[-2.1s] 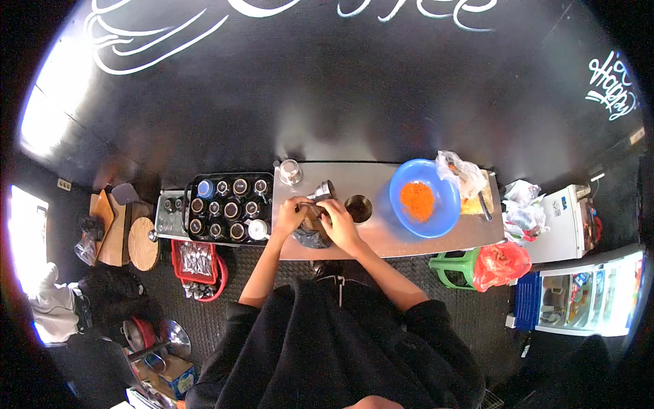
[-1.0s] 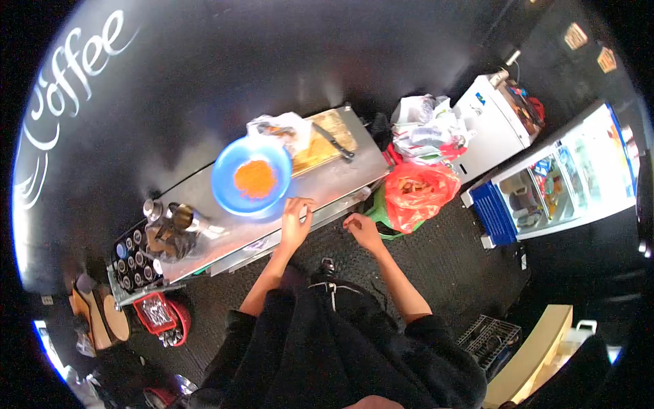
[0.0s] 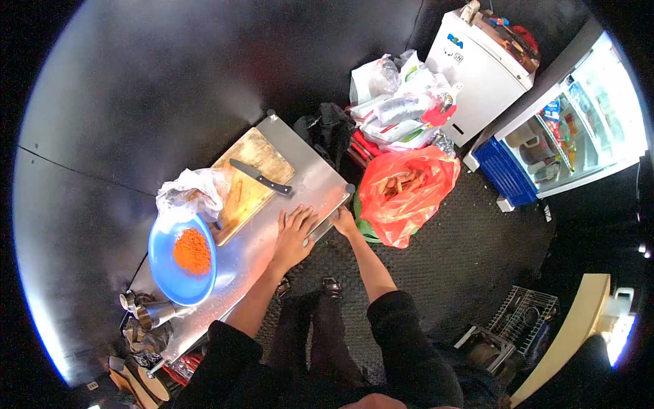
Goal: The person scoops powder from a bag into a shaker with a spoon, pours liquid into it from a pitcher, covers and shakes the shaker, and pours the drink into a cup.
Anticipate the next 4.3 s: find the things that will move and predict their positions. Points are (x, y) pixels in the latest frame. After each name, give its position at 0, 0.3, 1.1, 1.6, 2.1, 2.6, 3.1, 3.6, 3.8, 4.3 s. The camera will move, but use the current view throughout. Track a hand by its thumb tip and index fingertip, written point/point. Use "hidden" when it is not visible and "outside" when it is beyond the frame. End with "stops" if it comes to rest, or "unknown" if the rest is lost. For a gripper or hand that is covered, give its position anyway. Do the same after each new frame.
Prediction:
clear plastic pitcher: hidden hidden hidden (343, 264) (308, 345) (181, 370) (162, 348) (169, 328) stops
steel shaker body: (154, 314) (154, 314) (154, 314) (154, 314) (154, 314) (154, 314) (154, 314) (154, 314) (153, 310) (165, 298)
left hand: (309, 237)/(318, 216) (310, 236)/(318, 216) (309, 236)/(316, 216) (307, 240)/(312, 217) (228, 344)/(250, 302) (150, 371)/(136, 351) (133, 346)/(132, 336) (124, 332)/(132, 326) (133, 329)/(125, 318) (158, 325)/(133, 304)
right hand: (328, 212)/(332, 203) (324, 214)/(332, 207) (327, 219)/(329, 228) (359, 281)/(359, 289) (356, 353)/(356, 355) (222, 373)/(232, 379) (189, 353)/(197, 354) (182, 338)/(193, 342) (176, 346)/(187, 343) (182, 351)/(191, 344)

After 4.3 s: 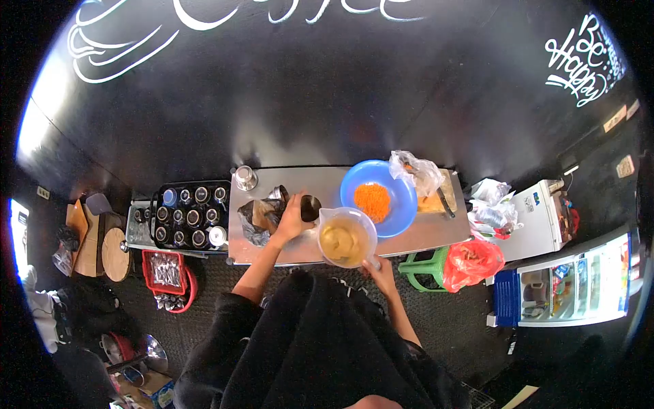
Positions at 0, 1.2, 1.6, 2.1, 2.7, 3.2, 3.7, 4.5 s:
clear plastic pitcher: (346, 237) (328, 225) (330, 230) (329, 232) (329, 224) (326, 226) (329, 226) (371, 250)
steel shaker body: (309, 210) (298, 202) (300, 203) (300, 202) (300, 202) (300, 202) (299, 202) (293, 201)
left hand: (313, 226)/(305, 191) (304, 214)/(286, 189) (302, 215)/(286, 189) (301, 216)/(286, 189) (301, 215)/(287, 190) (300, 215)/(287, 190) (301, 215)/(286, 190) (297, 203)/(285, 181)
right hand: (361, 261)/(361, 261) (346, 233)/(355, 226) (347, 235)/(355, 230) (346, 235)/(354, 236) (348, 226)/(358, 223) (343, 222)/(354, 225) (349, 227)/(358, 221) (399, 266)/(398, 277)

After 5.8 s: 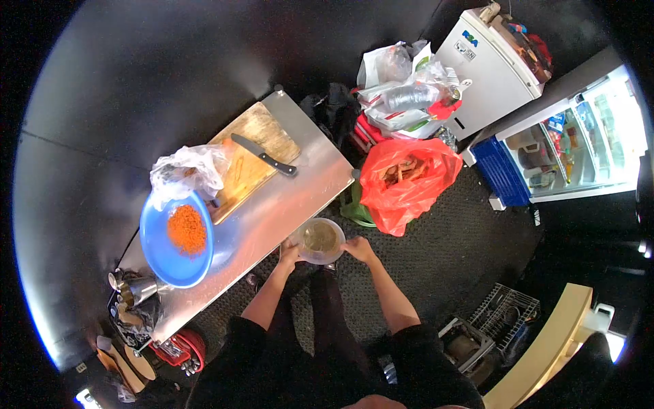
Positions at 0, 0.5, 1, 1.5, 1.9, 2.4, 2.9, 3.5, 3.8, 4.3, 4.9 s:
steel shaker body: (141, 289) (141, 289) (141, 289) (141, 289) (141, 289) (141, 289) (141, 289) (141, 281) (148, 279) (149, 278) (160, 275)
steel shaker lid: (132, 278) (132, 278) (132, 278) (132, 278) (132, 278) (132, 278) (132, 278) (134, 278) (127, 274) (120, 295) (127, 294)
left hand: (301, 245)/(299, 237) (286, 218)/(283, 215) (295, 213)/(290, 211) (306, 215)/(302, 211) (311, 262)/(301, 238) (199, 314)/(196, 303) (118, 322)/(110, 317) (142, 292)/(127, 267) (136, 287)/(119, 266) (120, 300)/(115, 287) (133, 304)/(118, 285)
right hand: (339, 248)/(345, 246) (329, 196)/(330, 189) (324, 213)/(340, 195) (332, 201)/(340, 185) (338, 224)/(341, 211) (242, 288)/(240, 285) (136, 331)/(110, 299) (138, 304)/(115, 278) (142, 301)/(123, 279) (142, 304)/(127, 271) (149, 298)/(134, 269)

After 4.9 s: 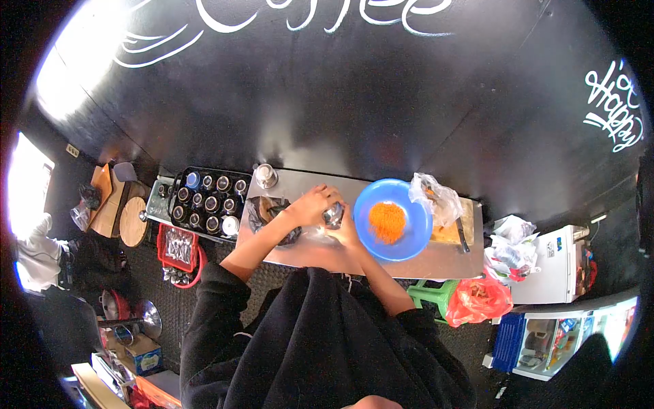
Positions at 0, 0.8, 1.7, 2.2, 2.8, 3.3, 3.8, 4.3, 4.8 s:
steel shaker lid: (332, 213) (327, 204) (329, 205) (331, 210) (333, 214) (339, 210) (348, 195) (352, 201) (343, 197)
black plastic bag with brown powder pouch: (273, 219) (273, 219) (273, 219) (278, 224) (302, 176) stops
left hand: (324, 222)/(341, 201) (333, 222)/(334, 203) (336, 224)/(336, 201) (278, 224)/(275, 203) (296, 169)/(297, 160) (312, 223)/(300, 188) (330, 248)/(335, 214) (337, 251)/(337, 217) (335, 239)/(319, 208)
right hand: (321, 229)/(339, 201) (318, 228)/(331, 207) (316, 226)/(333, 205) (320, 229)/(339, 209) (323, 235)/(340, 213) (323, 233)/(340, 212) (326, 241)/(349, 190) (327, 229)/(346, 188) (313, 217)/(342, 197)

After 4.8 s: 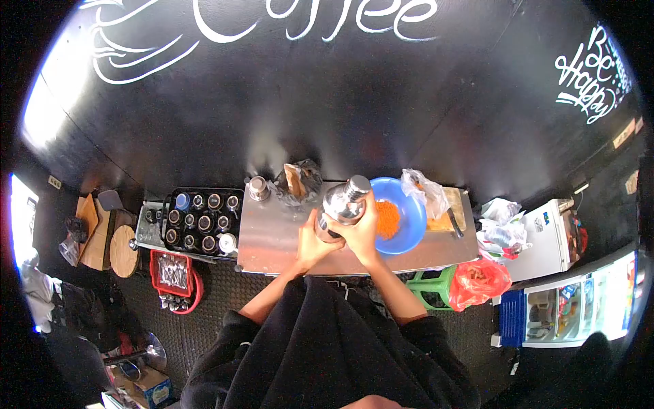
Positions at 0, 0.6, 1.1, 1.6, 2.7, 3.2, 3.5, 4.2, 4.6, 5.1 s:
steel shaker body: (333, 224) (338, 225) (337, 232) (365, 199) (382, 200) (364, 196) (339, 207) (307, 216) (319, 240) (316, 223)
steel shaker lid: (349, 196) (354, 190) (349, 201) (410, 176) (430, 171) (408, 152) (377, 153) (342, 170) (323, 191) (329, 172)
left hand: (344, 238)/(324, 211) (344, 251)/(341, 215) (350, 251)/(331, 219) (309, 219)/(300, 192) (279, 215)/(292, 211) (287, 220)/(297, 215) (279, 213)/(292, 209) (263, 207)/(276, 204) (261, 201)/(275, 197) (262, 210)/(274, 206)
right hand: (325, 218)/(350, 196) (336, 223)/(357, 183) (330, 231)/(353, 193) (384, 191)/(410, 182) (414, 193)/(404, 165) (388, 186)/(386, 151) (356, 196)/(355, 159) (316, 212)/(327, 178) (323, 222)/(329, 180) (333, 198)/(313, 187)

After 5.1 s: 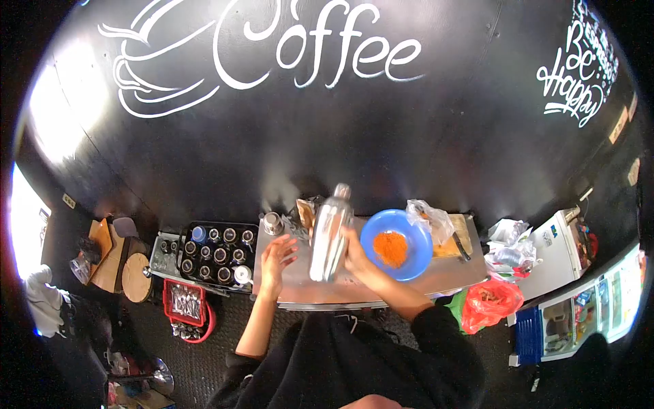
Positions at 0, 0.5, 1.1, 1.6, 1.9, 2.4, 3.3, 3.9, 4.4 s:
steel shaker body: (327, 251) (331, 226) (318, 250) (322, 264) (329, 262) (332, 261) (319, 251) (310, 256) (315, 245)
steel shaker lid: (337, 204) (346, 185) (311, 218) (316, 214) (326, 209) (324, 211) (295, 219) (284, 222) (286, 207)
left hand: (278, 240)/(288, 237) (277, 247)/(289, 245) (297, 245)/(320, 236) (290, 239)/(322, 236) (265, 235)/(286, 234) (278, 248)/(288, 247) (307, 240)/(303, 225) (300, 233)/(302, 215) (300, 210)/(307, 201)
right hand: (341, 228)/(323, 219) (345, 205)/(330, 199) (304, 251)/(325, 206) (313, 259)/(327, 203) (328, 236)/(339, 205) (331, 234)/(341, 209) (311, 273)/(332, 217) (309, 281)/(325, 235) (311, 272)/(328, 222)

